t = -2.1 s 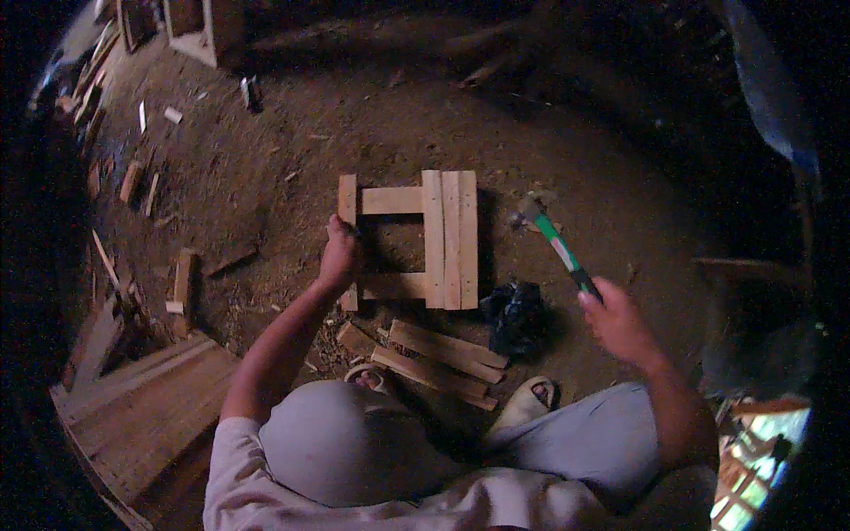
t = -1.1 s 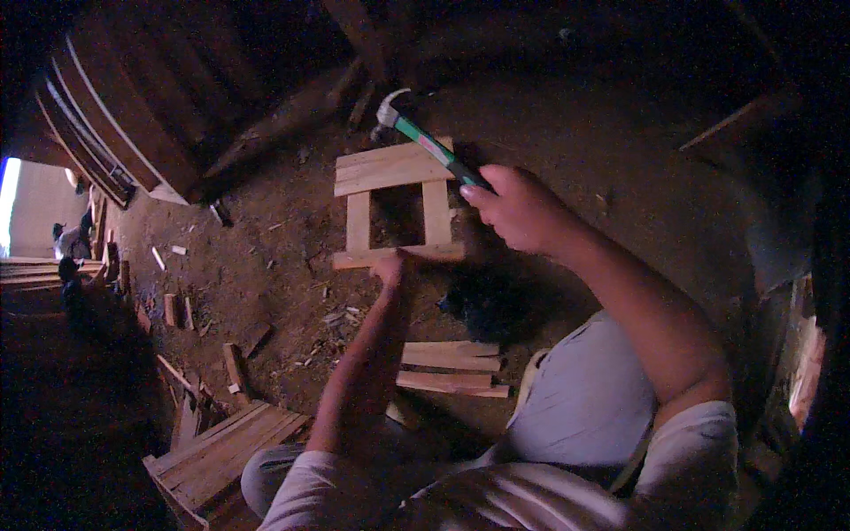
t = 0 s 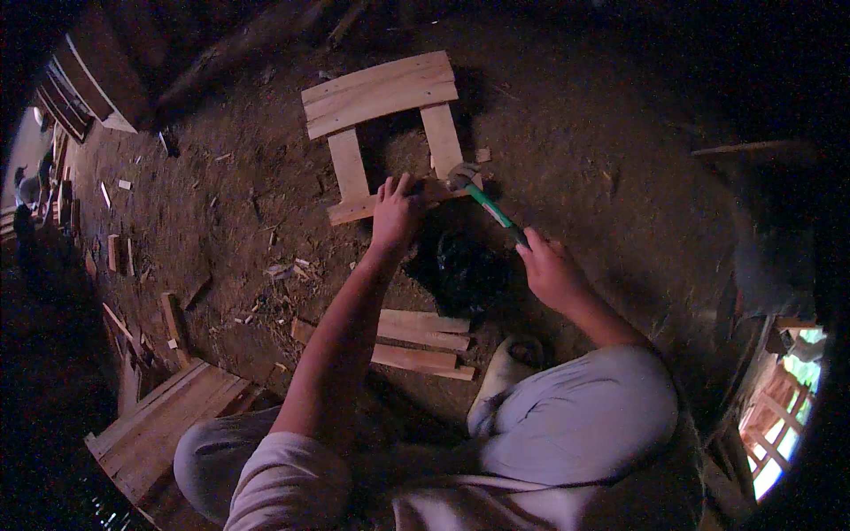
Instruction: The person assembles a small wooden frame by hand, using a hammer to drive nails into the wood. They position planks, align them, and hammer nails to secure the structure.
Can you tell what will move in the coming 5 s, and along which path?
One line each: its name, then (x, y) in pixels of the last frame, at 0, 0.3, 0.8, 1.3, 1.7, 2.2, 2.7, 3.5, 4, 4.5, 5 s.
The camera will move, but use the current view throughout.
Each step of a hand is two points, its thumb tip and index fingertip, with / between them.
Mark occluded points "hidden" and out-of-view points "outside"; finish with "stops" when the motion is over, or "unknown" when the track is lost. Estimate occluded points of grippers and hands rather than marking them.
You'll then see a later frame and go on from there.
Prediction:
claw hammer with green and black handle: (494, 211) (493, 210) (518, 202) (495, 212) (523, 196) (497, 209) (524, 205) (502, 214) (506, 205) (549, 220) (552, 222)
left hand: (420, 207)/(420, 196) (420, 207)/(417, 196) (424, 206)/(423, 193) (417, 204)/(417, 194) (420, 207)/(420, 195) (419, 207)/(420, 192) (418, 205)/(421, 191) (421, 205)/(427, 190) (420, 202)/(428, 183) (381, 300)/(398, 281) (383, 323)/(392, 317)
right hand: (523, 247)/(527, 230) (524, 244)/(529, 230) (530, 245)/(537, 238) (529, 243)/(535, 238) (535, 243)/(542, 235) (525, 242)/(531, 234) (534, 243)/(540, 234) (526, 237)/(535, 231) (526, 231)/(537, 226) (563, 251)/(573, 237) (553, 253)/(566, 230)

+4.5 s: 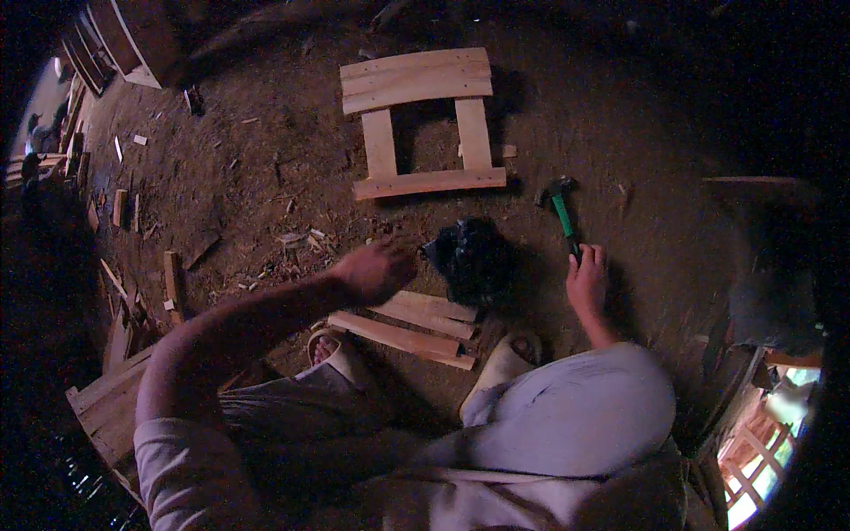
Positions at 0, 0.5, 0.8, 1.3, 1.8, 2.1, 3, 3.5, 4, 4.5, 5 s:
pale wooden plank: (428, 303) (416, 314) (408, 220) (426, 137) (419, 165) (422, 159) (431, 161) stops
pale wooden plank: (418, 319) (418, 319) (418, 319) (418, 319) (418, 319) (418, 319) (418, 319) (418, 319) (412, 309) (388, 117) (442, 132)
left hand: (395, 279)/(414, 262) (391, 304)/(400, 299) (377, 228)/(391, 217) (404, 153)/(410, 126) (409, 180)/(415, 147) (411, 174)/(416, 146) (425, 173)/(426, 146) (400, 224)/(406, 200) (390, 314)/(403, 302) (340, 183)/(362, 161) (417, 149)/(425, 121)
right hand: (574, 255)/(584, 244) (563, 256)/(579, 236) (561, 264)/(580, 241) (557, 266)/(577, 240) (558, 267)/(578, 241) (559, 267)/(578, 241) (559, 267)/(578, 241) (559, 261)/(580, 238) (558, 263)/(581, 239) stops

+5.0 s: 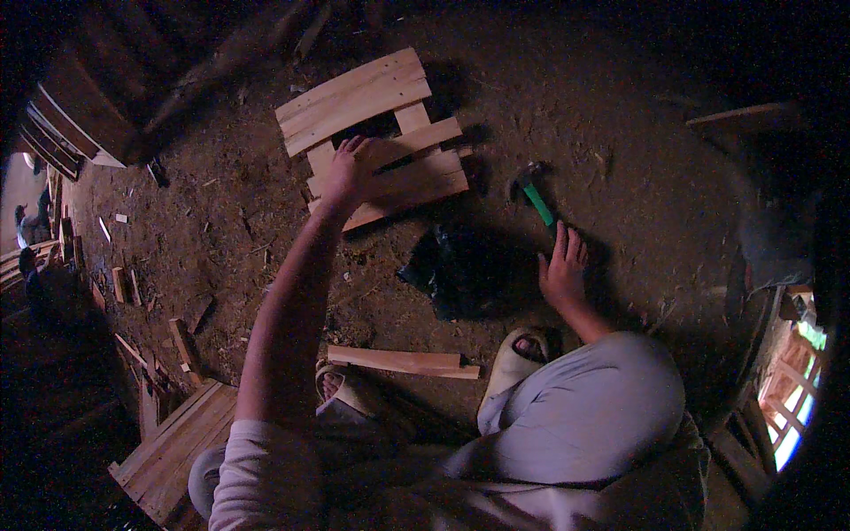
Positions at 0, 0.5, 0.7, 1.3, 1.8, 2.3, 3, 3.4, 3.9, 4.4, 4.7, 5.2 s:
reddish wooden plank: (394, 358) (394, 358) (394, 358) (394, 358) (393, 365) (353, 142) (378, 147) (380, 146) (369, 143) (371, 143) (368, 142) (369, 151)
left hand: (369, 171)/(370, 140) (369, 177)/(364, 151) (365, 171)/(360, 153) (383, 247)/(380, 225) (378, 362)/(381, 351) (343, 157)/(346, 142) (360, 176)/(373, 154) (364, 167)/(370, 147) (357, 156)/(359, 134) (355, 158)/(360, 138) (356, 157)/(360, 134) (379, 294)/(388, 269)

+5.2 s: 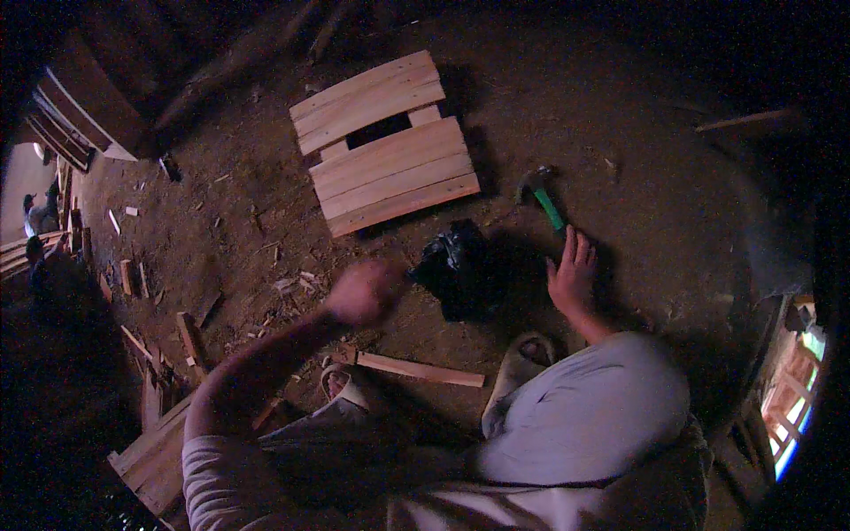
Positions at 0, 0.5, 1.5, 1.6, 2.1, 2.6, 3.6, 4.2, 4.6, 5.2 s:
narrow wooden plank: (420, 370) (404, 347) (314, 142) (310, 142) (313, 135) (321, 128) (319, 129) (322, 120) stops
left hand: (389, 294)/(398, 270) (373, 357)/(378, 322) (320, 178)/(312, 170) (318, 177)/(311, 169) (314, 175)/(310, 168) (314, 170)/(312, 162) (311, 161)/(306, 156) (317, 165)/(307, 161) (319, 165)/(306, 160) (330, 176)/(324, 174)
right hand: (549, 259)/(573, 229) (534, 248)/(539, 211) (438, 114)/(460, 93) (437, 116)/(457, 93) (441, 119)/(456, 94) (437, 123)/(452, 101) stops

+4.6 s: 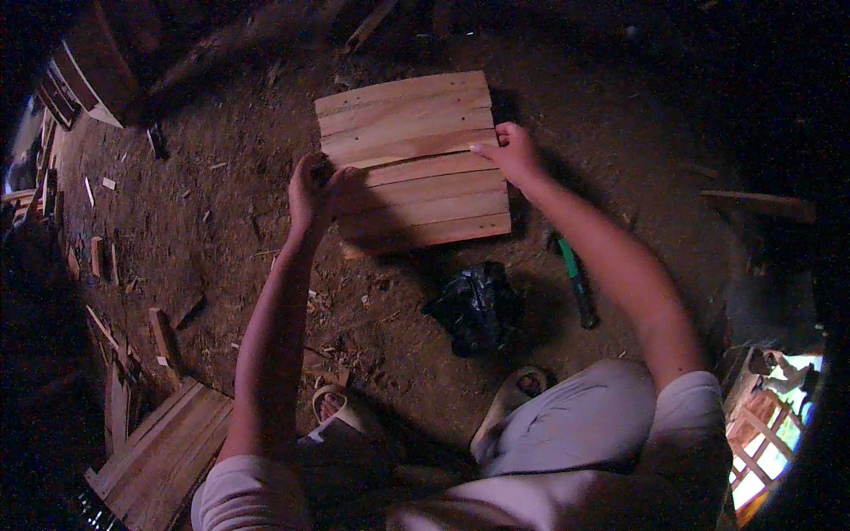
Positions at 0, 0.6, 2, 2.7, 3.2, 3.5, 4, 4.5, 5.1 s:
left hand: (342, 168)/(326, 158) (351, 182)/(342, 176) (346, 174)/(321, 164) (401, 194)/(390, 155) (407, 199)/(391, 154) stops
right hand: (470, 148)/(488, 132) (471, 146)/(492, 133) (461, 146)/(490, 127) (450, 212)/(439, 163) (450, 213)/(437, 162) (436, 184)/(422, 138) (432, 190)/(424, 138) (453, 210)/(432, 162) (476, 196)/(463, 149)

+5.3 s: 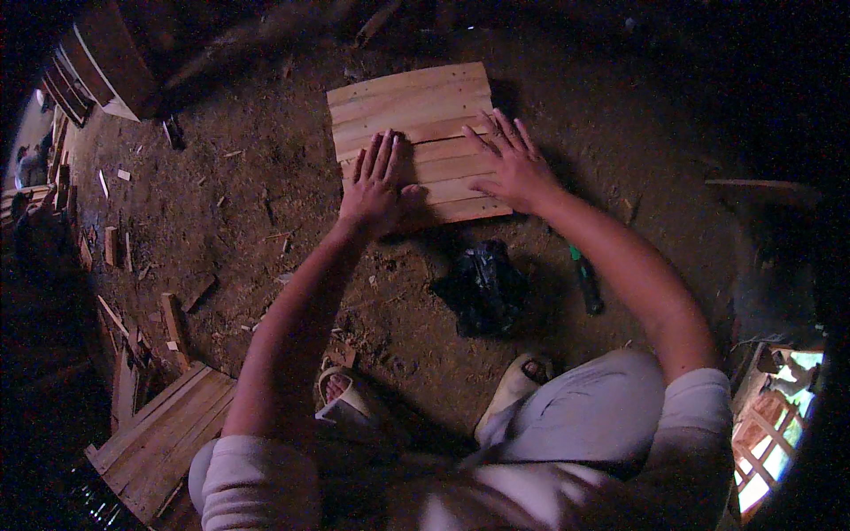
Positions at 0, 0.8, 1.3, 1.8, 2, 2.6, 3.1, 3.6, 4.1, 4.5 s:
claw hammer with green and black handle: (579, 262) (579, 262) (579, 262) (573, 248) (595, 224) (561, 208) (581, 205) (562, 208) (569, 204) (542, 177)
right hand: (477, 182)/(468, 129) (498, 195)/(510, 173) (556, 225)/(566, 211) (591, 280)/(598, 262) (596, 246)/(594, 235) (564, 220)/(550, 217) (567, 214)/(553, 210) (557, 218)/(542, 213) (571, 214)/(555, 210) (579, 215)/(579, 199)

